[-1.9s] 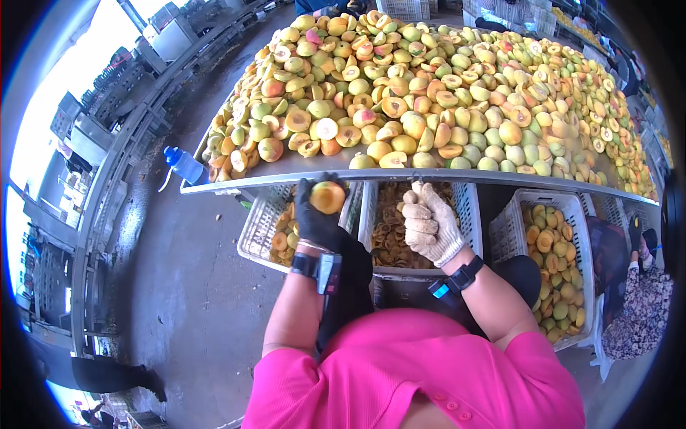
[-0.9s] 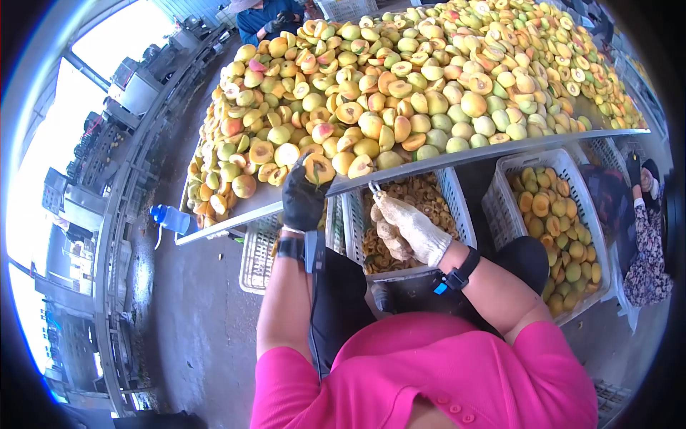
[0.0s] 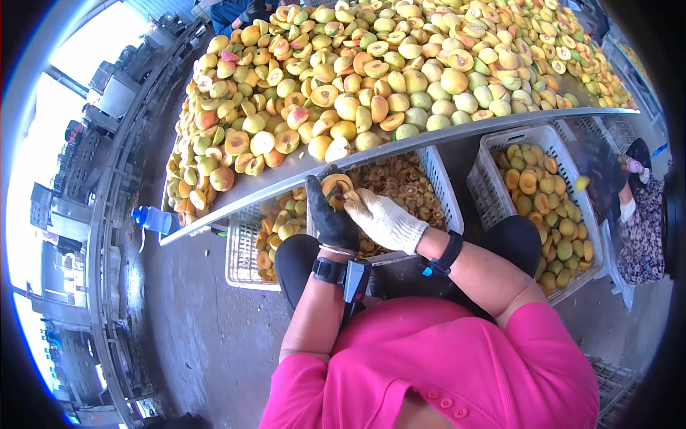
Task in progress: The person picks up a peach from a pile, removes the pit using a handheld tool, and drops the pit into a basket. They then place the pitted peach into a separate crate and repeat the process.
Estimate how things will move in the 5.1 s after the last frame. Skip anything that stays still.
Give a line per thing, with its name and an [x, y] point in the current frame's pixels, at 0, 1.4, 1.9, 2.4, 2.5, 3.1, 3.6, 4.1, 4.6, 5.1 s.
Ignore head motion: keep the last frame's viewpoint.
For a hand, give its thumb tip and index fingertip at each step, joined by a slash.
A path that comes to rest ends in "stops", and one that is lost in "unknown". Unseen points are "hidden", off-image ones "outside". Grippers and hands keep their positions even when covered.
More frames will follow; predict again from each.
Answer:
metal pitting tool: [342, 193] [342, 197] [345, 201] [349, 200] [350, 201] [349, 211] [347, 215] [343, 219] [340, 223] [337, 227]
peach half with leaf: [337, 189] [338, 193] [338, 195] [344, 191] [345, 191] [349, 199] [349, 204] [354, 217] [349, 217] [343, 219]
left hand: [312, 184]/[328, 171] [321, 184]/[337, 177] [316, 182]/[332, 175] [320, 177]/[337, 175] [323, 178]/[337, 176] [332, 172]/[354, 189] [339, 172]/[354, 182] [353, 188]/[362, 208] [349, 190]/[357, 207] [341, 192]/[350, 210]
right hand: [354, 209]/[351, 200] [351, 211]/[357, 210] [350, 212]/[347, 215] [350, 212]/[350, 219] [351, 212]/[350, 219] [352, 213]/[355, 239] [353, 215]/[360, 241] [348, 227]/[359, 249] [343, 228]/[352, 250] [340, 227]/[345, 250]

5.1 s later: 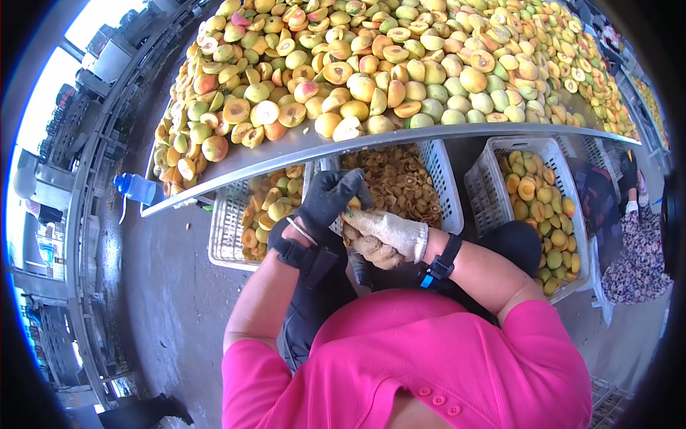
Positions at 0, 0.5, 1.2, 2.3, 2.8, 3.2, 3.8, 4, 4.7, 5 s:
metal pitting tool: [347, 211] [346, 192] [364, 172] [348, 182] [377, 159] [384, 170] [353, 187] [353, 187] [354, 201] [357, 198]
peach half with leaf: [354, 203] [334, 182] hidden hidden hidden hidden hidden hidden hidden hidden
peach half: [328, 125] [328, 125] [328, 122] [322, 166] [322, 172] [322, 183] [347, 179] [348, 181] [360, 187] [353, 182]
left hand: [357, 174]/[363, 194] [307, 156]/[328, 157] [328, 134]/[324, 112] [302, 163]/[313, 144] [285, 165]/[309, 153] [289, 172]/[310, 161] [357, 180]/[334, 162] [356, 177]/[338, 159] [339, 149]/[367, 167] [324, 152]/[349, 155]
right hand: [351, 212]/[354, 237] [368, 185]/[363, 214] [375, 179]/[368, 200] [360, 194]/[356, 215] [382, 170]/[372, 193] [390, 183]/[392, 198] [356, 201]/[366, 198] [356, 205]/[365, 200] [361, 209]/[361, 233] [371, 200]/[369, 225]

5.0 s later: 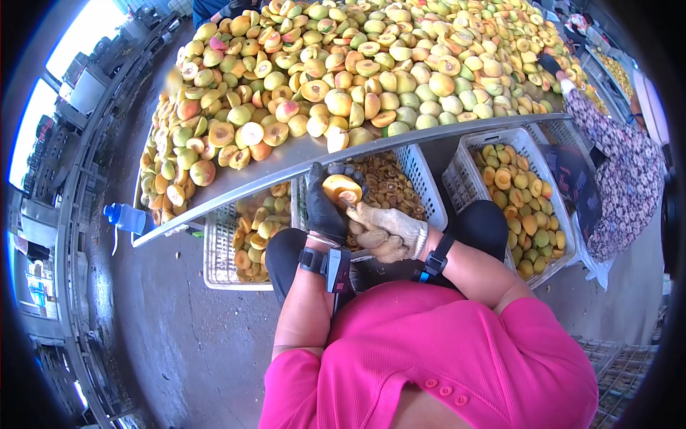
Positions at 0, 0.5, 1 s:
metal pitting tool: [349, 204] [355, 147] [348, 148]
left hand: [313, 165]/[337, 166] [238, 175]/[228, 166] [251, 139]/[244, 122]
right hand: [362, 204]/[363, 227] [367, 149]/[359, 171] [352, 155]/[348, 179]

